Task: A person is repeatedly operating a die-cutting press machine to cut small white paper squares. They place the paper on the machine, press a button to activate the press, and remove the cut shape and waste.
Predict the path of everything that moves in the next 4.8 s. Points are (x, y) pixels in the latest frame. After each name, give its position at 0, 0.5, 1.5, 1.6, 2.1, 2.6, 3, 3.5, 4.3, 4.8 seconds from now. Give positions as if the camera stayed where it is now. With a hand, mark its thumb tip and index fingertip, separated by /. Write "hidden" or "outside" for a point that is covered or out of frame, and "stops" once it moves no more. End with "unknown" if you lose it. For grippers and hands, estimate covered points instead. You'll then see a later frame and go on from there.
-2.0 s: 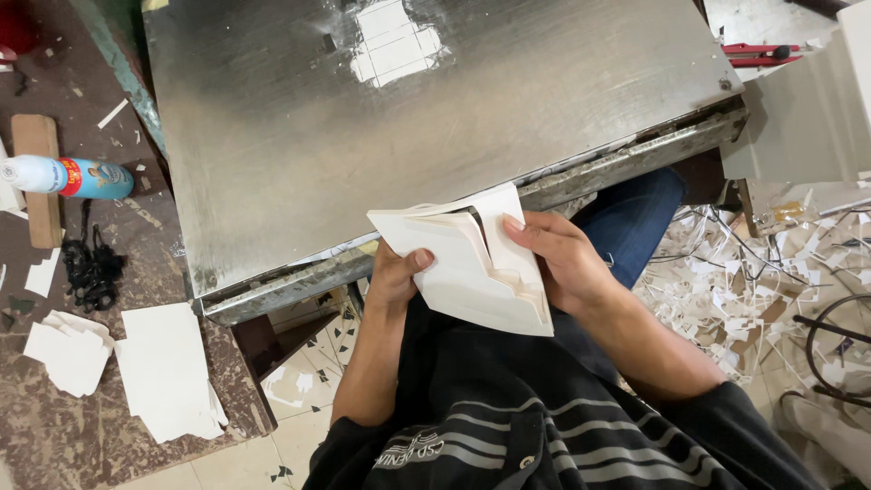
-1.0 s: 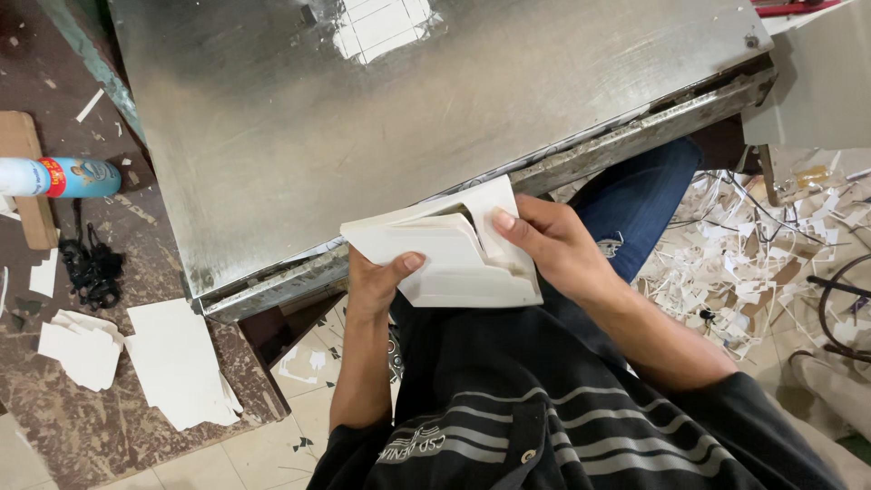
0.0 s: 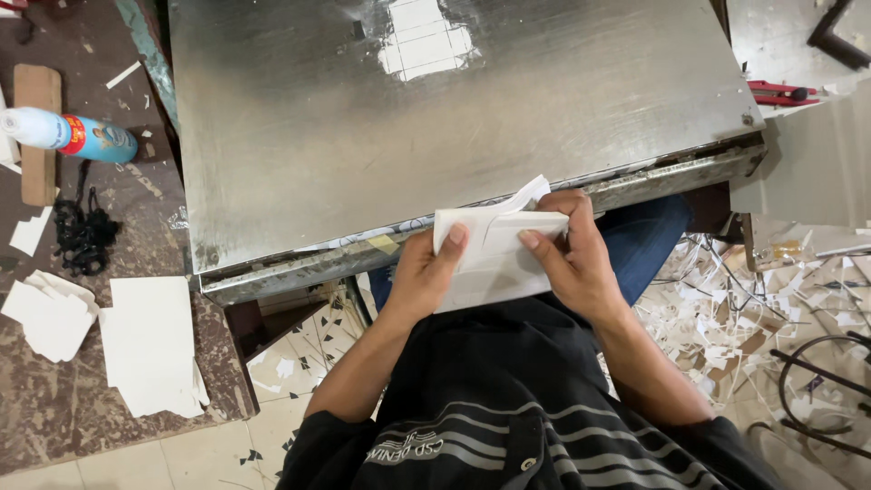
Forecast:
stack of white die-cut cards: (495, 252) (498, 245) (517, 237) (519, 236) (520, 208) (527, 231) (571, 239) (559, 248) (554, 248) (539, 270)
left hand: (456, 233)/(471, 251) (465, 198)/(490, 225) (459, 183)/(479, 208) (472, 187)/(489, 207) (462, 202)/(467, 198) (471, 187)/(479, 188) (533, 218)/(536, 219) (523, 221)/(527, 212) (532, 234)/(516, 225) (534, 236)/(528, 229)
right hand: (529, 233)/(542, 215) (540, 223)/(557, 207) (588, 217)/(603, 201) (593, 211)/(607, 195) (576, 207)/(590, 192) (553, 240)/(567, 229) (587, 272)/(606, 261) (579, 282)/(599, 271) (574, 287)/(591, 276) (554, 287)/(579, 291)

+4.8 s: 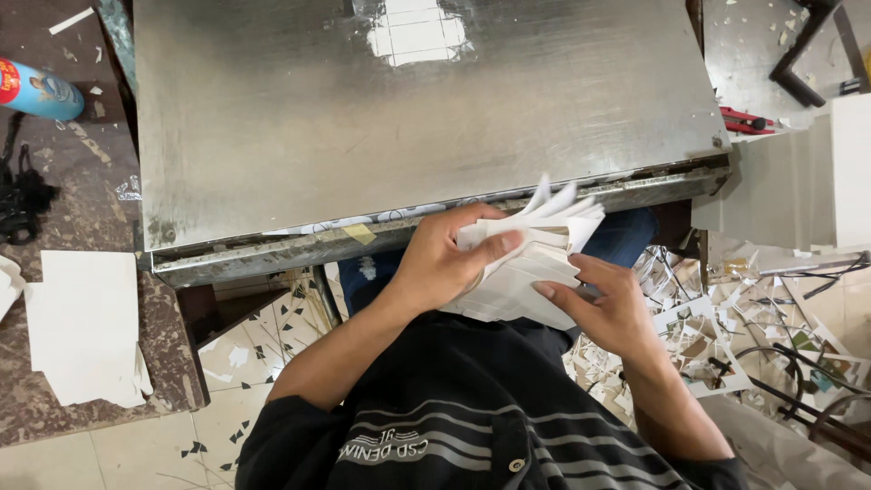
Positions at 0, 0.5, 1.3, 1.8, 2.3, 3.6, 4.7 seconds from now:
stack of white die-cut cards: (524, 269) (531, 279) (534, 283) (532, 286) (529, 280) (593, 256) (616, 240)
left hand: (525, 235)/(519, 228) (510, 255)/(498, 261) (514, 255)/(514, 260) (505, 255)/(508, 260) (507, 263)/(499, 263) (532, 233)/(542, 210) (578, 271)/(562, 182)
right hand: (535, 288)/(559, 294) (562, 287)/(573, 290) (569, 290)/(574, 292) (567, 290)/(574, 291) (561, 289)/(567, 285) (624, 260)/(621, 266) (638, 245)/(619, 248)

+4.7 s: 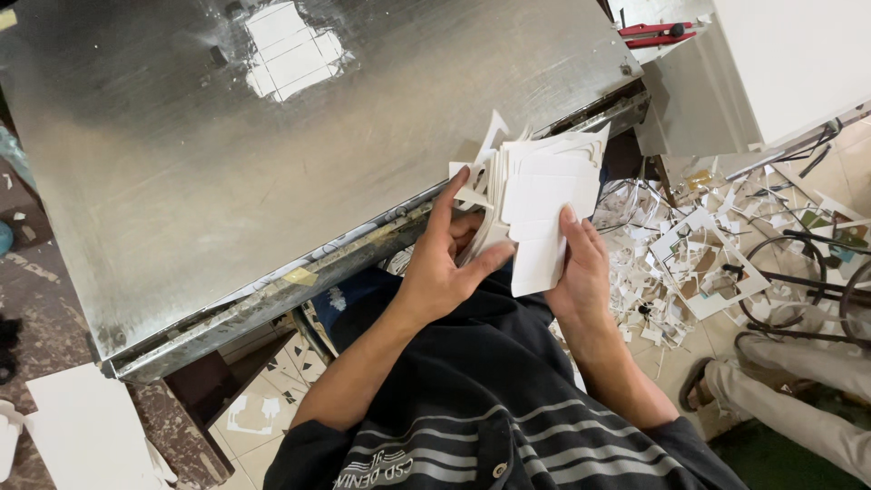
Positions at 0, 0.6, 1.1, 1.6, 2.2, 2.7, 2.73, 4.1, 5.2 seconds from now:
stack of white die-cut cards: (542, 207) (521, 210) (532, 213) (531, 208) (554, 230) (554, 230) (553, 230) (516, 312) (501, 334)
bunch of white paper waste frames: hidden hidden hidden hidden hidden hidden hidden (465, 245) (490, 244)
left hand: (506, 252)/(467, 167) (492, 256)/(469, 178) (471, 261)/(473, 174) (466, 244)/(467, 173) (492, 222)/(491, 210) (467, 226)/(493, 204) (468, 227)/(493, 200) (452, 288)/(462, 260) (487, 272)/(469, 304)
right hand: (569, 203)/(554, 210) (543, 201)/(527, 215) (552, 197)/(533, 211) (560, 201)/(554, 213) (583, 228)/(584, 227) (584, 226)/(590, 222) (587, 227)/(593, 224) (528, 324)/(531, 326) (513, 325)/(548, 345)

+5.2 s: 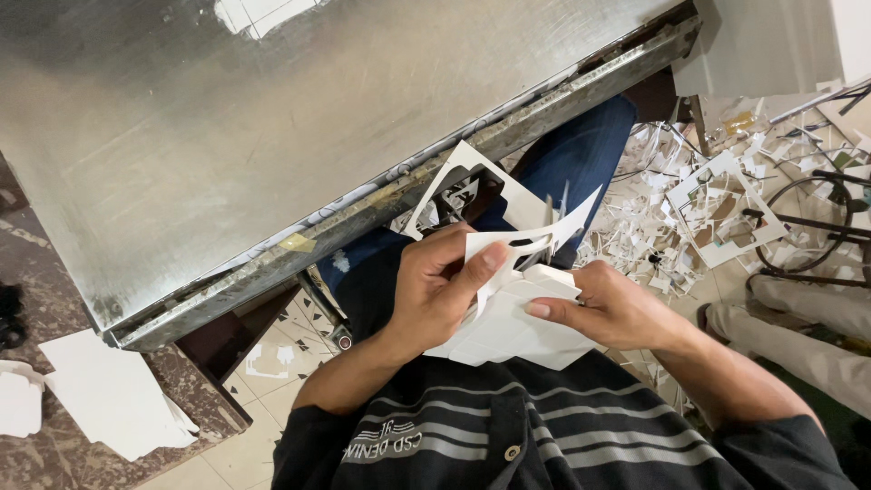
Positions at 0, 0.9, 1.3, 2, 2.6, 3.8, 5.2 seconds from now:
stack of white die-cut cards: (514, 316) (505, 314) (493, 307) (494, 303) (493, 320) (495, 313) (504, 307)
bunch of white paper waste frames: (504, 218) (480, 219) (478, 219) (483, 218) (475, 234) (478, 218) (330, 222)
left hand: (500, 251)/(480, 286) (486, 273)/(484, 272) (469, 270)/(466, 258) (452, 261)/(451, 281) (440, 264)/(447, 270) (449, 286)/(432, 266) (246, 243)/(238, 229)
right hand: (528, 304)/(565, 324) (535, 312)/(532, 312) (526, 310)/(518, 273) (525, 312)/(516, 251) (543, 327)/(526, 304) (525, 306)/(514, 258) (543, 293)/(546, 255)

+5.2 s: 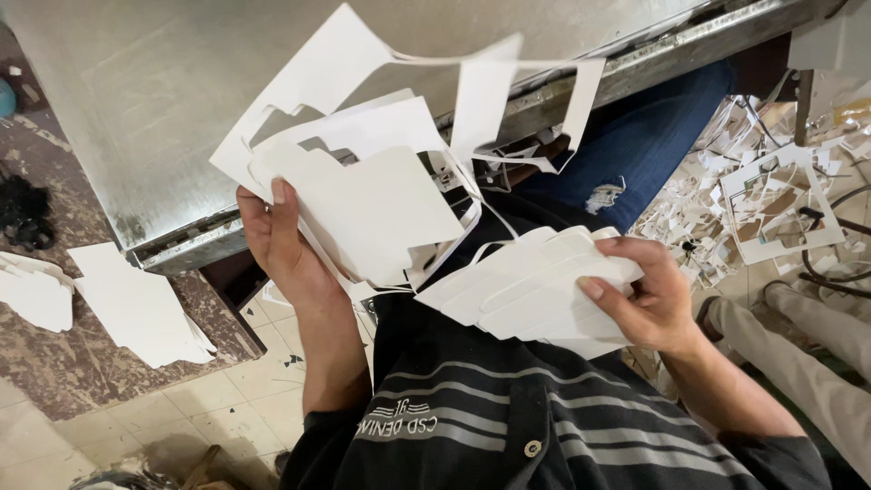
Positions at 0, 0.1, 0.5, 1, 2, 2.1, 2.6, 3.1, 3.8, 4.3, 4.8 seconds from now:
stack of white die-cut cards: (544, 289) (553, 270) (519, 230) (338, 305) (338, 348) (339, 350) (355, 352) (410, 325) (376, 351) (379, 353) (439, 295)
bunch of white paper waste frames: (370, 170) (365, 151) (221, 237) (236, 421) hidden hidden hidden hidden hidden hidden hidden
white paper offcut strips: hidden hidden hidden hidden (243, 365) (237, 366) (261, 350) (256, 362) (240, 358) (262, 352) (259, 335)
left hand: (278, 184)/(269, 166) (267, 191)/(255, 170) (137, 284)/(103, 272) (208, 486)/(202, 474) (255, 390)/(270, 379) (252, 395)/(272, 387) (274, 378)/(288, 369) (266, 393)/(289, 389) (296, 414)/(274, 394) (322, 410)/(281, 377) (283, 363)/(245, 335)
right hand: (591, 280)/(604, 241) (604, 265)/(631, 226) (556, 207)/(569, 159) (329, 278)/(281, 258) (361, 284)/(314, 265) (371, 288)/(313, 259) (380, 303)/(358, 291) (421, 290)/(391, 280) (409, 358)/(372, 347) (412, 361)/(384, 346) (471, 267)/(419, 223)

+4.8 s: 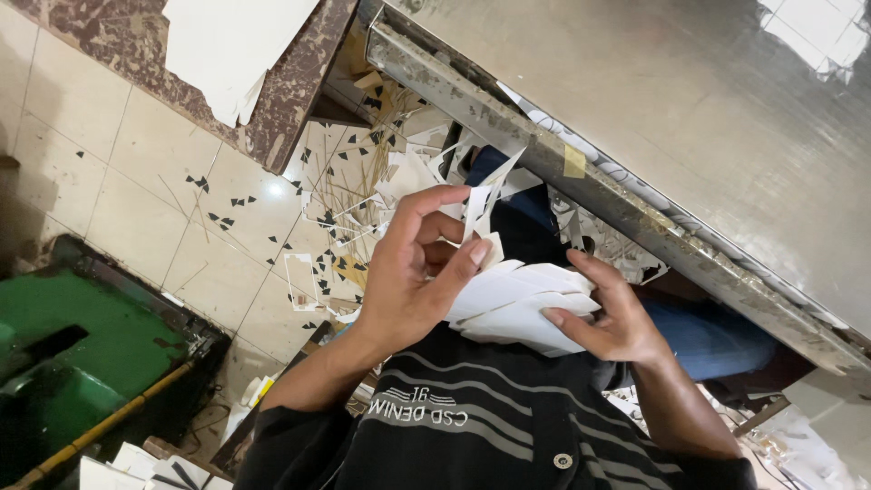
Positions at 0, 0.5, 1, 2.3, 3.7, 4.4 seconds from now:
stack of white die-cut cards: (524, 305) (528, 310) (541, 315) (578, 266) (751, 77) (604, 87)
white paper offcut strips: (485, 207) (518, 214) (503, 205) (329, 175) hidden hidden
left hand: (478, 247)/(464, 191) (499, 242)/(491, 183) (520, 283)/(522, 224) (247, 173)/(208, 132) (707, 85)/(753, 5) (537, 78)/(534, 64)
right hand: (566, 312)/(585, 251) (552, 319)/(552, 293) (552, 321)/(574, 306) (620, 246)/(640, 218) (737, 105)/(808, 51) (685, 91)/(743, 30)

